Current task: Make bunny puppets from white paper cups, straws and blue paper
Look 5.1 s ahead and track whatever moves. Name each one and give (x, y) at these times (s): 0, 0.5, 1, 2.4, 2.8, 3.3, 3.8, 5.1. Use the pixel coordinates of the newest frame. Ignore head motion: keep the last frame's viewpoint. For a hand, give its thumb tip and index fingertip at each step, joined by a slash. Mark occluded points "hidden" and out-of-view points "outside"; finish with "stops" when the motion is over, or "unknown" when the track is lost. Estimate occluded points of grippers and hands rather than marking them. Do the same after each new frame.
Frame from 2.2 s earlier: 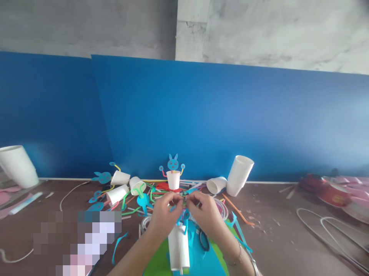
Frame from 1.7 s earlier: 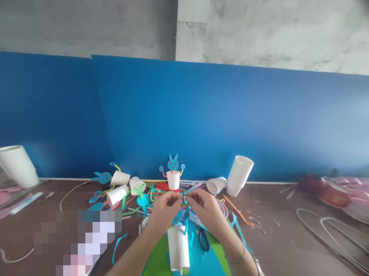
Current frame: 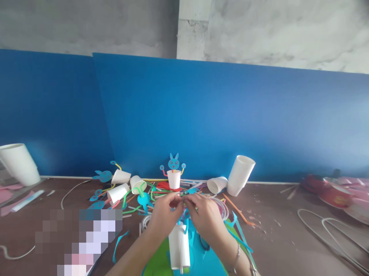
white paper cup puppet with straws and blue bunny head: (179, 241) (179, 241) (179, 241) (179, 240) (190, 243) stops
small blue paper bunny ear: (183, 197) (183, 197) (183, 197) (188, 193) (190, 193) (188, 198) (187, 200) (184, 198)
left hand: (182, 202)/(184, 207) (182, 203)/(183, 207) (183, 200)/(184, 205) (171, 209)/(173, 203) (184, 212)/(185, 200) (185, 212)/(185, 198) (185, 212)/(184, 198) (184, 212)/(184, 201)
right hand: (187, 200)/(182, 204) (186, 202)/(182, 206) (187, 201)/(183, 205) (190, 197)/(189, 195) (193, 195)/(193, 197) (188, 200)/(188, 201) (187, 201)/(186, 201) (190, 195)/(185, 194)

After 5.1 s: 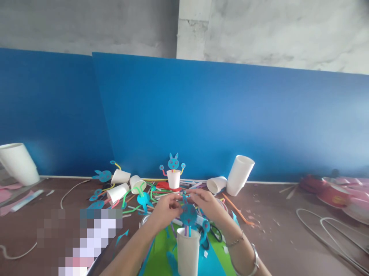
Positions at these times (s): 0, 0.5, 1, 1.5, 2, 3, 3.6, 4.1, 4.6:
white paper cup puppet with straws and blue bunny head: (188, 242) (186, 243) (184, 242) (179, 244) (179, 244) (179, 244) (178, 243) (165, 232) (151, 234)
thin white tape roll: (219, 207) (207, 200) (198, 194) (189, 190) (187, 191) (183, 195) (204, 204) (212, 209) (212, 209)
left hand: (184, 211)/(184, 201) (182, 207)/(178, 212) (178, 210)/(178, 213) (184, 206)/(192, 194) (182, 203)/(187, 191) (180, 198)/(182, 202) (187, 218)/(189, 203) (171, 220)/(179, 193) (160, 220)/(167, 190)

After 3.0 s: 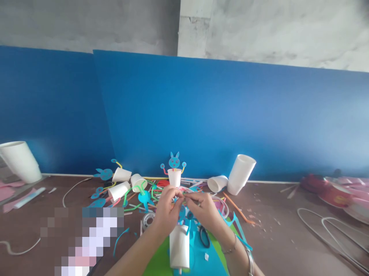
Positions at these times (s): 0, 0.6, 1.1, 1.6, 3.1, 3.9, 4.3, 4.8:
white paper cup puppet with straws and blue bunny head: (179, 242) (179, 241) (166, 230) (151, 232) (172, 240) stops
thin white tape roll: (184, 194) (205, 203) (214, 207) stops
left hand: (181, 196)/(182, 200) (188, 217)/(190, 202) (172, 218)/(180, 192) (161, 218)/(168, 189) (179, 199)/(182, 195) (181, 193)/(180, 195) (179, 194)/(180, 192) (179, 196)/(179, 193)
right hand: (187, 199)/(184, 208) (204, 204)/(201, 209) (196, 209)/(191, 212) (174, 245)/(172, 245) (190, 201)/(184, 199) (186, 199)/(181, 202) (187, 198)/(179, 198) (186, 198)/(179, 198)

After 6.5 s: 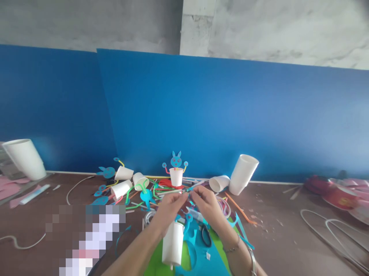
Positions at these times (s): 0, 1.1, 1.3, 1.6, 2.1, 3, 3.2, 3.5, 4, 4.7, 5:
left hand: (190, 192)/(190, 204) (186, 195)/(185, 198) (186, 196)/(187, 196) (185, 196)/(187, 198) (184, 195)/(187, 197) (183, 197)/(186, 199) (183, 196)/(185, 200) (183, 194)/(184, 199) (177, 191)/(177, 196) (185, 195)/(185, 200) (183, 197)/(186, 200)
right hand: (191, 191)/(194, 200) (189, 197)/(189, 203) (190, 197)/(189, 202) (189, 197)/(187, 200) (188, 196)/(185, 200) (189, 197)/(185, 200) (189, 198)/(185, 200) (189, 197)/(186, 200) (190, 196)/(187, 199) (189, 199)/(185, 201) (189, 196)/(190, 205)

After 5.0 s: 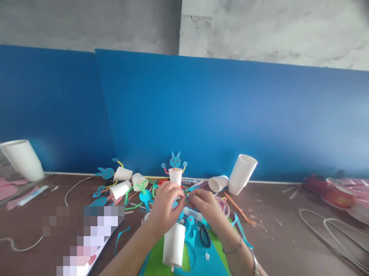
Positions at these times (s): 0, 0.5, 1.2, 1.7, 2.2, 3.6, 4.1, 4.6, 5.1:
white paper cup puppet with straws and blue bunny head: (174, 238) (174, 238) (174, 238) (174, 238) (174, 238) (180, 238) (180, 238) (183, 239) (185, 238)
left hand: (182, 197)/(185, 201) (183, 194)/(183, 198) (181, 197)/(182, 199) (185, 192)/(183, 199) (186, 190)/(184, 200) (183, 210)/(180, 192) (183, 210)/(181, 192) stops
right hand: (188, 196)/(189, 205) (188, 193)/(188, 202) (186, 198)/(184, 201) (186, 199)/(184, 202) (186, 193)/(189, 203) (190, 201)/(194, 207) stops

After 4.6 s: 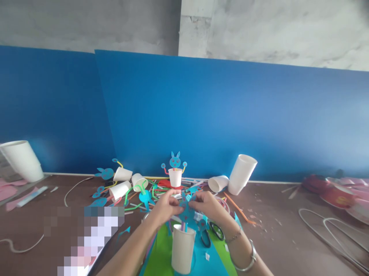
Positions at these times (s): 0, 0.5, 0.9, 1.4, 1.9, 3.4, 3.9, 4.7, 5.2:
white paper cup puppet with straws and blue bunny head: (183, 239) (185, 239) (186, 239) (185, 238) (186, 238) (188, 208) (190, 206) (187, 211) (189, 216)
small blue paper bunny ear: (183, 196) (184, 196) (184, 196) (182, 196) (182, 196) (193, 175) (196, 175) hidden hidden
small blue paper bunny ear: (191, 199) (193, 198) (193, 197) (190, 198) (189, 197) (201, 179) (204, 180) hidden hidden
left hand: (185, 211)/(182, 193) (186, 210)/(182, 193) (187, 211)/(182, 193) (186, 206)/(180, 206) (186, 202)/(179, 207) (188, 204)/(185, 193) (196, 215)/(188, 193) (186, 197)/(184, 196) (187, 205)/(189, 205)
right hand: (190, 204)/(192, 208) (190, 204)/(193, 209) (188, 203)/(194, 209) (186, 208)/(192, 210) (188, 203)/(193, 208) (194, 188)/(195, 195) (191, 191)/(192, 196) (200, 188)/(199, 172) (195, 198)/(194, 202)

